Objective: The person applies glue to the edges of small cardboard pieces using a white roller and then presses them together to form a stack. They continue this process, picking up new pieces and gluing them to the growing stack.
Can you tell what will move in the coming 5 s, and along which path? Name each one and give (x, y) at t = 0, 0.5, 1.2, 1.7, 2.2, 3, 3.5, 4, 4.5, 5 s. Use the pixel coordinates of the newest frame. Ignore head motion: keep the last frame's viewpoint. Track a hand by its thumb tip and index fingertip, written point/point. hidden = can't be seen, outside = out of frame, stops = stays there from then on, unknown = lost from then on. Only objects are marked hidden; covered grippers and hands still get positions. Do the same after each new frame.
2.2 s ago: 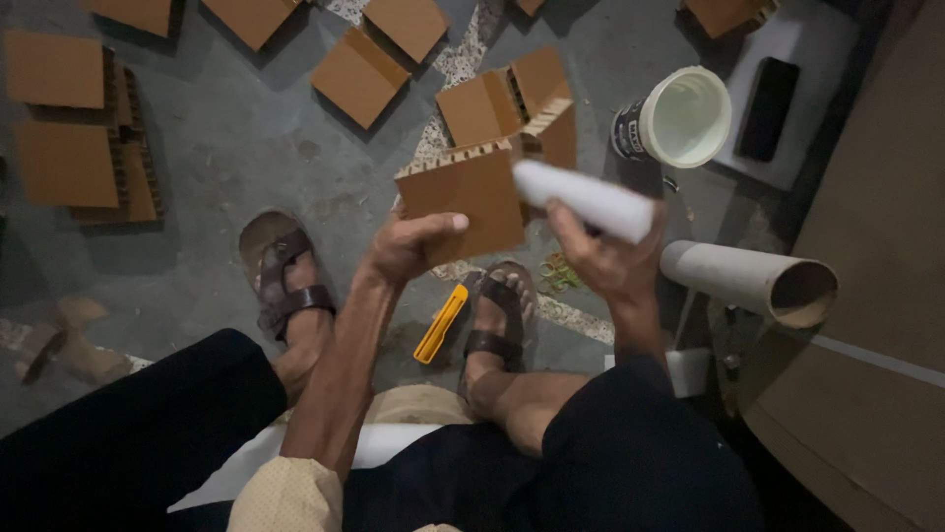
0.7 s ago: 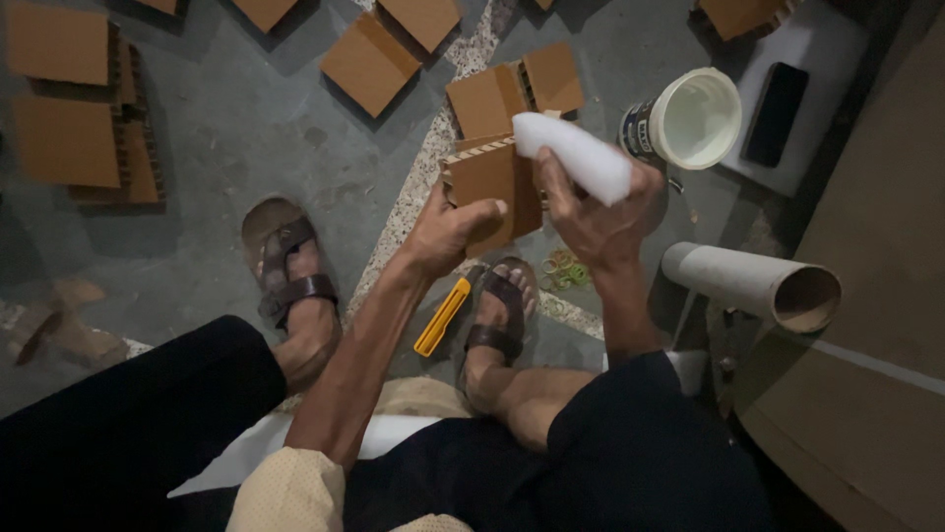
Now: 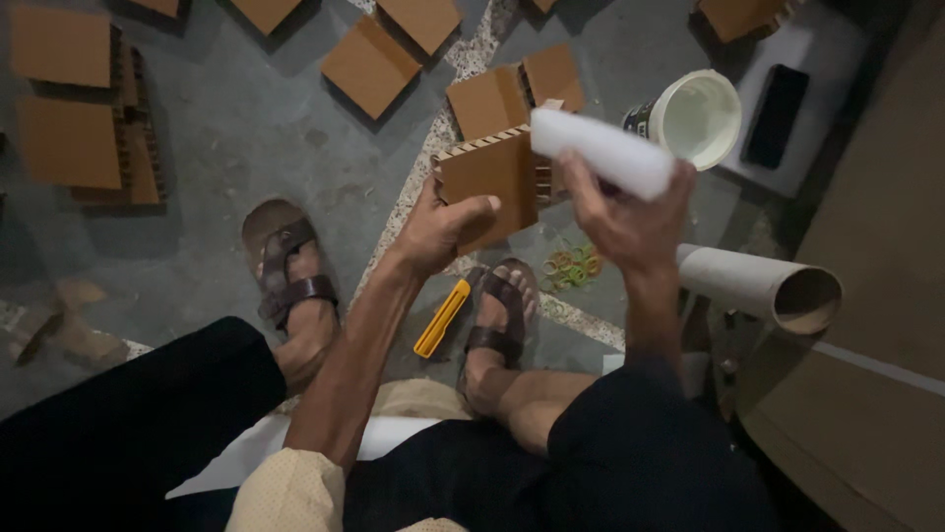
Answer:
white foam glue applicator: (601, 152) (594, 195) (563, 221) (629, 210) (753, 103) (740, 139) (641, 226) (612, 157) (597, 255) (603, 246)
hinged brown honeycomb cardboard piece: (505, 177) (490, 159) (285, 89) (266, 105) stops
hinged brown honeycomb cardboard piece: (66, 95) (66, 95) (66, 95) (78, 74) (195, 86) (464, 114) (528, 155) (525, 189) (528, 163) (534, 162)
left hand: (490, 201)/(491, 166) (471, 190)/(470, 159) (264, 121)/(197, 136) (119, 120)/(8, 138) unknown
right hand: (566, 172)/(600, 151) (556, 213)/(578, 197) (543, 237)/(560, 232) (606, 217)/(628, 211) (724, 118)/(741, 110) (725, 148)/(727, 154) (610, 239)/(616, 227) (581, 170)/(583, 165) (576, 257)/(599, 244) (571, 243)/(602, 241)

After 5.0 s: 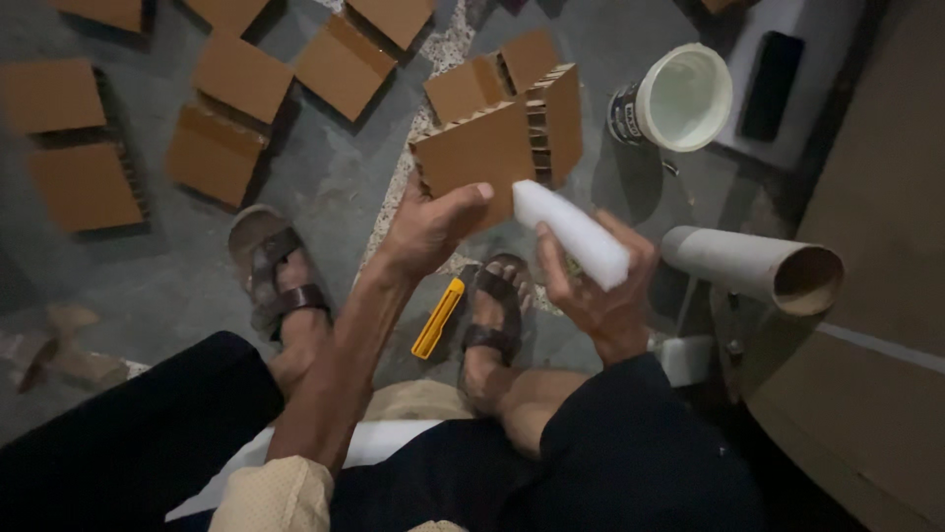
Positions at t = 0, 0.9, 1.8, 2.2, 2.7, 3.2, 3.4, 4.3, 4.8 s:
white foam glue applicator: (571, 233) (568, 242) (578, 116) (557, 225) (635, 215) (776, 131) (759, 91) (728, 109) (641, 201)
hinged brown honeycomb cardboard piece: (499, 151) (492, 150) (482, 148) (433, 128) (378, 190) stops
hinged brown honeycomb cardboard piece: (68, 139) (68, 139) (68, 139) (68, 139) (68, 139) (27, 115) (97, 181) (485, 103) (516, 135)
left hand: (483, 191)/(482, 153) (480, 183)/(485, 156) (465, 182)/(443, 140) (414, 156)/(412, 125) (134, 154)/(31, 190) (164, 161)/(159, 184) (171, 133)/(167, 148) (371, 151)/(382, 139) (461, 177)/(462, 152)
right hand: (539, 232)/(569, 228) (549, 249)/(582, 222) (548, 141)/(548, 134) (534, 237)/(545, 230) (618, 230)/(626, 223) (726, 131)/(740, 123) (737, 102)/(746, 98) (723, 117)/(719, 133) (606, 219)/(622, 203)

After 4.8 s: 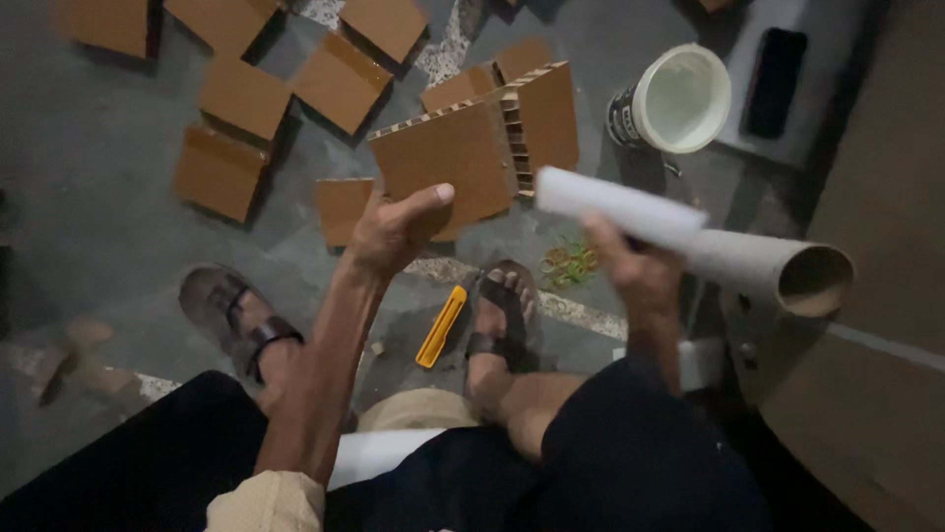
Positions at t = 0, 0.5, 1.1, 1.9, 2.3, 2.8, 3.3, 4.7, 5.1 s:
white foam glue applicator: (620, 208) (575, 139) (595, 246) (552, 148) (543, 250) (554, 203) (544, 153) (683, 180) (663, 160)
hinged brown honeycomb cardboard piece: (480, 152) (480, 190) (460, 159) (483, 180) (470, 167) (472, 160) (462, 162) (104, 209) (104, 209)
left hand: (440, 192)/(441, 168) (456, 226)/(466, 185) (436, 199)/(439, 164) (484, 208)/(455, 193) (467, 196)/(440, 175) (465, 197)/(450, 177) (461, 188)/(439, 164) (202, 186)/(117, 185) (208, 194)/(132, 186)
right hand: (587, 227)/(601, 211) (542, 149)/(566, 138) (564, 250)/(570, 235) (526, 161)/(583, 139) (531, 254)/(542, 247) (536, 217)/(560, 198) (535, 174)/(539, 165) (664, 181)/(696, 156) (657, 187)/(669, 154)

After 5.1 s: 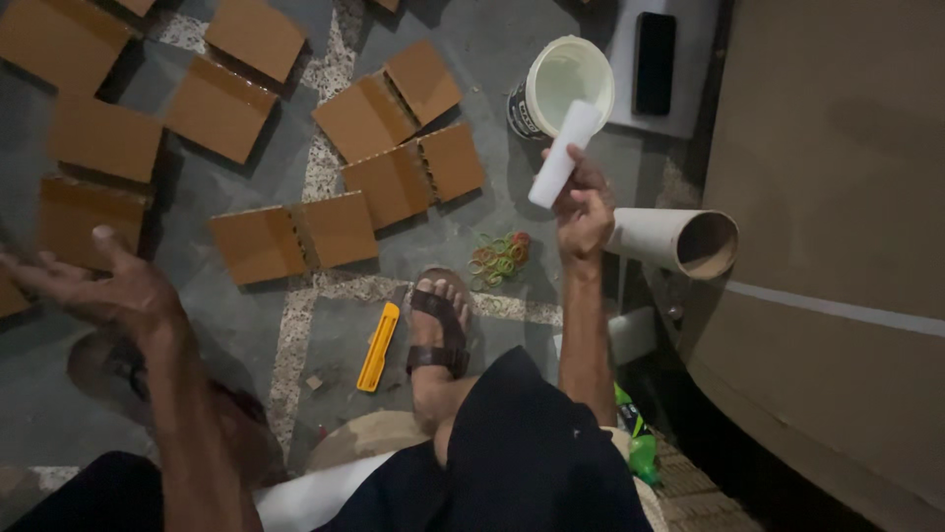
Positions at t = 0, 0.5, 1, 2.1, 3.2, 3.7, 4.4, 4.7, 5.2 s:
white foam glue applicator: (564, 154) (531, 187) (531, 194) (552, 175) (554, 160) stops
hinged brown honeycomb cardboard piece: (294, 238) (294, 238) (294, 238) (294, 238) (316, 262) (285, 225) (282, 232) (282, 230) (274, 245)
left hand: (113, 253)/(18, 260) (119, 251)/(28, 247) (118, 250)/(28, 245) (222, 236)/(174, 210) (294, 259)/(251, 231) (256, 244)/(250, 225) (265, 252)/(257, 227) (262, 245)/(251, 222) (259, 207)/(258, 197)
right hand: (568, 178)/(574, 145) (533, 189)/(537, 178) (538, 192)/(543, 181) (552, 185)/(568, 166) (371, 249)/(381, 226) (342, 244)/(334, 199) (326, 272)/(321, 228) (331, 270)/(325, 226) (320, 261)/(313, 235)

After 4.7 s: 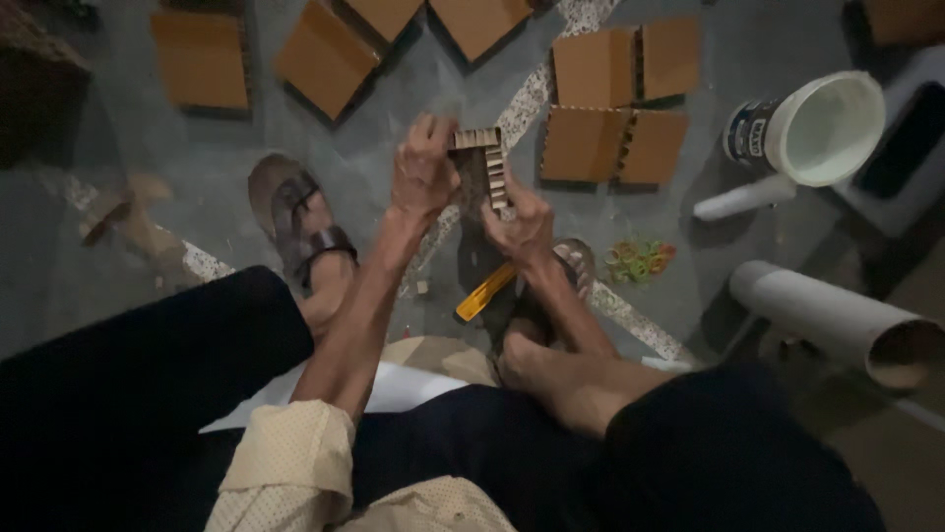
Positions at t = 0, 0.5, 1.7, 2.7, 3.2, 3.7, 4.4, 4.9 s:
hinged brown honeycomb cardboard piece: (486, 148) (475, 159) (526, 174) (524, 177) (515, 184) (487, 173) (478, 160) (481, 146)
thin rubber band: hidden hidden hidden (656, 277) (665, 277) (502, 174) (496, 162) (469, 143)
left hand: (446, 152)/(451, 126) (475, 117)/(471, 106) (530, 196)/(478, 108) (521, 208)/(465, 130) (513, 205)/(486, 143) (516, 203)/(466, 132) (483, 161)/(473, 161) (408, 153)/(429, 116)
right hand: (487, 203)/(505, 160) (484, 190)/(483, 163) (660, 292)/(670, 287) (656, 275)/(660, 280) (661, 272)/(665, 271) (515, 174)/(512, 168) (514, 161)/(509, 156) (532, 187)/(517, 113)

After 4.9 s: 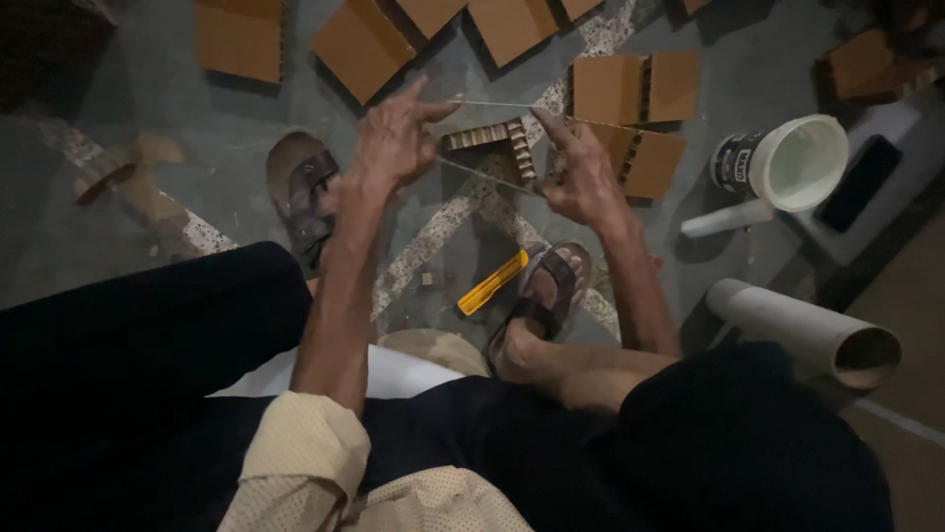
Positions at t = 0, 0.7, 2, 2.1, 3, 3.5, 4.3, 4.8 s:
hinged brown honeycomb cardboard piece: (390, 24) (390, 24) (390, 24) (390, 24) (390, 24) (390, 24) outside outside
hinged brown honeycomb cardboard piece: (505, 139) (505, 146) (541, 148) (543, 145) (524, 155) (494, 164) (507, 175) outside
thin rubber band: (487, 140) (490, 163) (541, 144) (544, 141) (517, 152) (490, 161) hidden hidden
left hand: (427, 144)/(451, 111) (457, 166)/(461, 135) (515, 138)/(495, 124) (519, 136)/(491, 119) (471, 178)/(449, 156) (371, 87)/(321, 39) (421, 35)/outside (464, 11)/outside
right hand: (542, 188)/(537, 116) (525, 201)/(528, 149) (551, 165)/(553, 168) (552, 164)/(553, 172) (537, 167)/(548, 156) (511, 166)/(527, 170) (530, 182)/(522, 162) outside

